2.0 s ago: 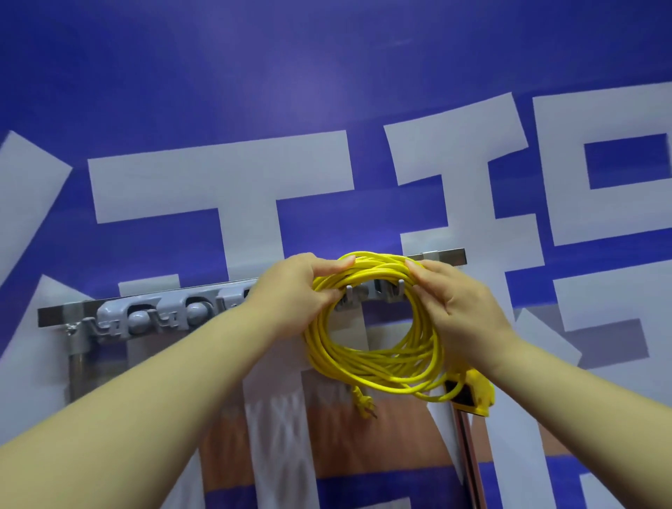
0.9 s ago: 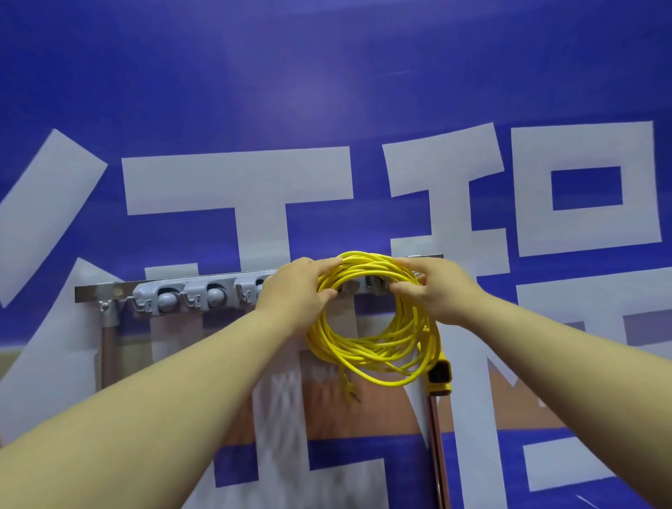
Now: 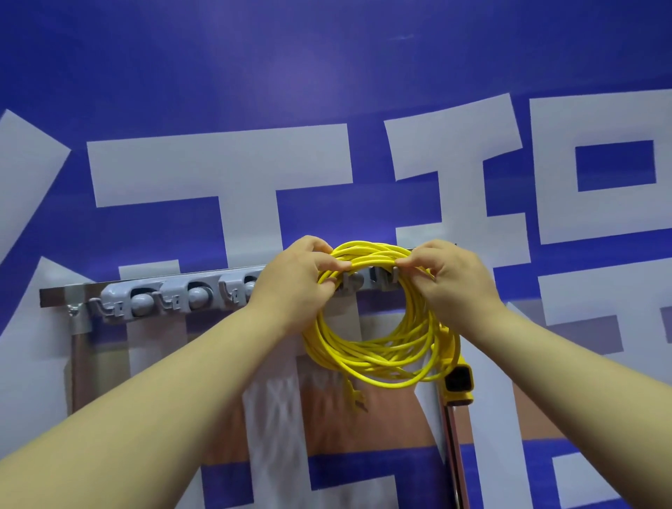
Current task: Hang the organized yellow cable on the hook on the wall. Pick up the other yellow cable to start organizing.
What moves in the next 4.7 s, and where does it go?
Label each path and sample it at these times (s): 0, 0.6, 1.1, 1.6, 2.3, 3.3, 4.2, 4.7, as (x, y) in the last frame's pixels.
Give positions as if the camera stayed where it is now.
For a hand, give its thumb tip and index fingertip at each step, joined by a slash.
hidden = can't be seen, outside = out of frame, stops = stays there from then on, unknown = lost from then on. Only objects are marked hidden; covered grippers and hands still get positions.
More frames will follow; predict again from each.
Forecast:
coiled yellow extension cable with black sockets: (378, 352) (381, 352) (380, 354) (376, 406) stops
left hand: (338, 272)/(348, 262) (345, 293)/(364, 260) (347, 311)/(366, 264) (339, 410)/(328, 342) outside outside outside outside
right hand: (403, 263)/(396, 261) (413, 281)/(398, 265) (424, 305)/(406, 271) (410, 385)/(420, 323) outside outside outside outside

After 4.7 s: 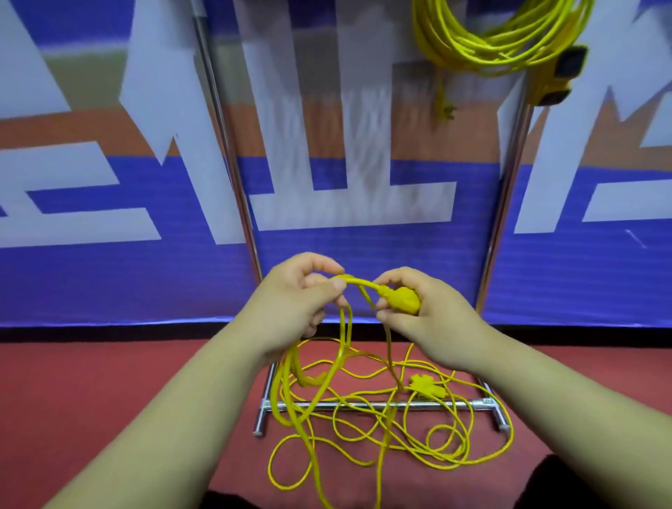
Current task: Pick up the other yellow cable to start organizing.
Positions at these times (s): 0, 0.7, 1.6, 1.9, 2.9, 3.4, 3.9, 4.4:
loose yellow extension cable: (373, 397) (377, 391) (377, 387) (376, 389) (356, 354) stops
left hand: (342, 282)/(340, 273) (339, 323)/(348, 319) (326, 281)/(333, 279) (340, 303)/(332, 306) (344, 280)/(341, 260) (334, 264)/(336, 261) (342, 276)/(342, 259) (321, 268)/(323, 278)
right hand: (377, 316)/(376, 289) (396, 288)/(396, 266) (397, 295)/(401, 297) (408, 282)/(412, 277) (376, 291)/(375, 286) (379, 292)/(387, 283) (383, 295)/(380, 279) (392, 290)/(391, 273)

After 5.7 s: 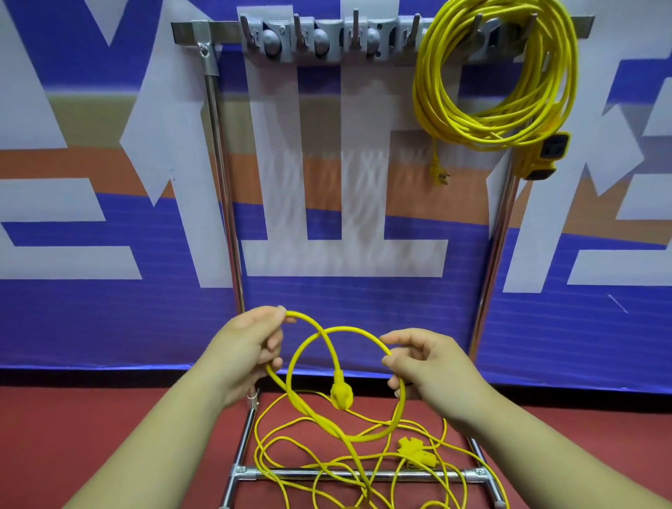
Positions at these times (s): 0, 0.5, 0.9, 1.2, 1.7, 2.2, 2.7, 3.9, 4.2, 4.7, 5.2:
loose yellow extension cable: (359, 443) (359, 450) (359, 461) (361, 457) (354, 462) (362, 457) (366, 451) (374, 455) (380, 460) (381, 461) (380, 483)
left hand: (282, 310)/(295, 323) (267, 312)/(273, 315) (314, 356)/(323, 359) (296, 335)/(310, 339) (273, 307)/(287, 301) (320, 341)/(331, 363) (336, 343)/(347, 344) (309, 364)/(298, 331) (353, 379)/(357, 370) (320, 349)/(319, 354) (308, 301)/(304, 330)
right hand: (387, 360)/(380, 344) (392, 372)/(384, 361) (376, 375)/(369, 364) (383, 375)/(376, 366) (385, 411)/(374, 406) (384, 366)/(377, 358) (386, 355)/(401, 348) (395, 353)/(386, 332) (396, 348)/(388, 328) (404, 346)/(404, 335) (393, 355)/(405, 350)

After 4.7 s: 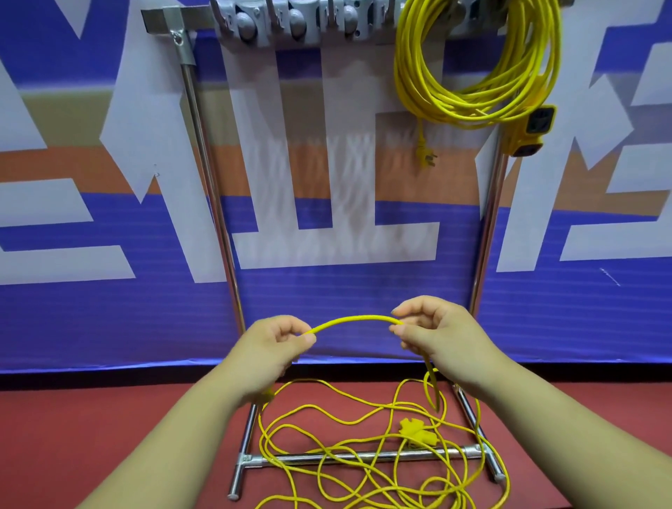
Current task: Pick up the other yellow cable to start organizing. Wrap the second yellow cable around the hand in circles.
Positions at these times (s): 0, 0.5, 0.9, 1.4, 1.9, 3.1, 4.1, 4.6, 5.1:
loose yellow extension cable: (376, 441) (374, 461) (367, 463) (375, 461) (389, 455) (327, 452) (365, 462) (369, 462) (371, 461)
left hand: (313, 336)/(312, 341) (296, 289)/(293, 318) (282, 305)/(287, 319) (372, 380)/(371, 359) (369, 346)/(370, 345) (248, 277)/(258, 274) (280, 310)/(300, 312) (309, 336)/(319, 339) (330, 334)/(340, 351)
right hand: (395, 329)/(395, 318) (385, 339)/(396, 333) (383, 355)/(395, 349) (375, 318)/(384, 311) (402, 296)/(418, 281) (313, 400)/(328, 386) (369, 399)/(363, 398) (366, 399)/(361, 396) (368, 343)/(364, 336)

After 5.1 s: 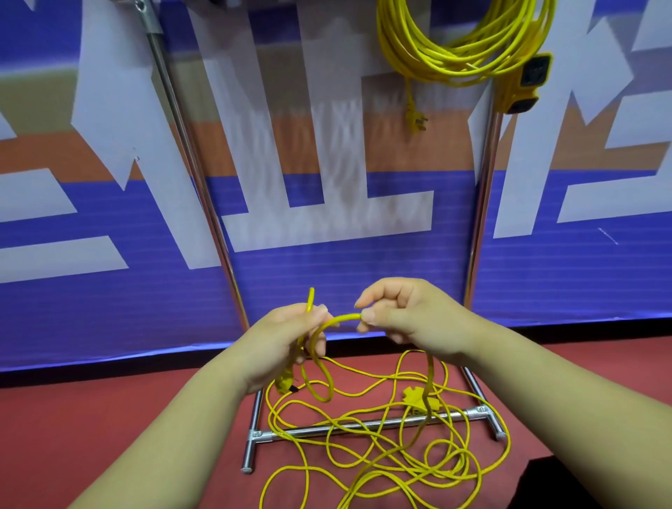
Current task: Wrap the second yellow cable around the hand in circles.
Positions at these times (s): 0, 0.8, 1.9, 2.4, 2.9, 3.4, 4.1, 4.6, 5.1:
loose yellow extension cable: (373, 428) (375, 429) (383, 430) (389, 428) (390, 426) (387, 427) (388, 428) (389, 423) (383, 423)
left hand: (326, 308)/(337, 326) (328, 338)/(324, 350) (326, 302)/(346, 330) (326, 295)/(331, 322) (322, 281)/(311, 311) (306, 297)/(330, 318) (323, 298)/(345, 324) (325, 288)/(300, 307) (341, 318)/(335, 330)
right hand: (364, 315)/(360, 309) (398, 276)/(401, 277) (373, 299)/(374, 295) (364, 313)/(368, 305) (375, 304)/(379, 301) (373, 307)/(372, 308) (361, 333)/(360, 333) (371, 310)/(388, 303) (373, 298)/(385, 290)

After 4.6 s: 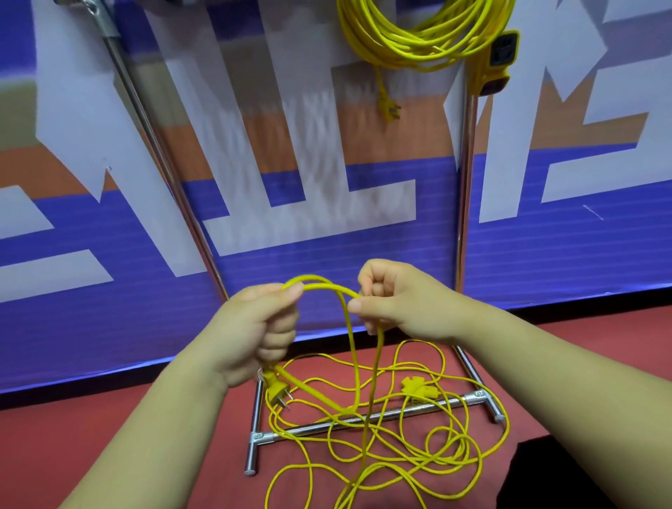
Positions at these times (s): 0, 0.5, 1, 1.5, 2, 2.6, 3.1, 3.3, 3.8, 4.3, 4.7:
loose yellow extension cable: (373, 420) (368, 419) (373, 418) (359, 412) (313, 425) (341, 423) (363, 424) (365, 423) (365, 425) (364, 429) (369, 420)
left hand: (302, 288)/(276, 309) (320, 317)/(317, 329) (367, 336)/(366, 347) (275, 260)/(275, 264) (204, 256)/(212, 259) (235, 284)/(244, 325) (235, 276)/(241, 300) (240, 271)/(246, 296) (237, 263)/(239, 287) (265, 278)/(263, 298) (301, 325)/(303, 304)
right hand: (351, 307)/(368, 298) (353, 294)/(364, 285) (355, 266)/(368, 260) (345, 367)/(353, 341) (311, 397)/(317, 375) (342, 304)/(349, 299) (391, 372)/(380, 379) (387, 380)/(377, 392) (386, 368)/(375, 376) (356, 392)/(342, 386) (343, 339)/(342, 328)

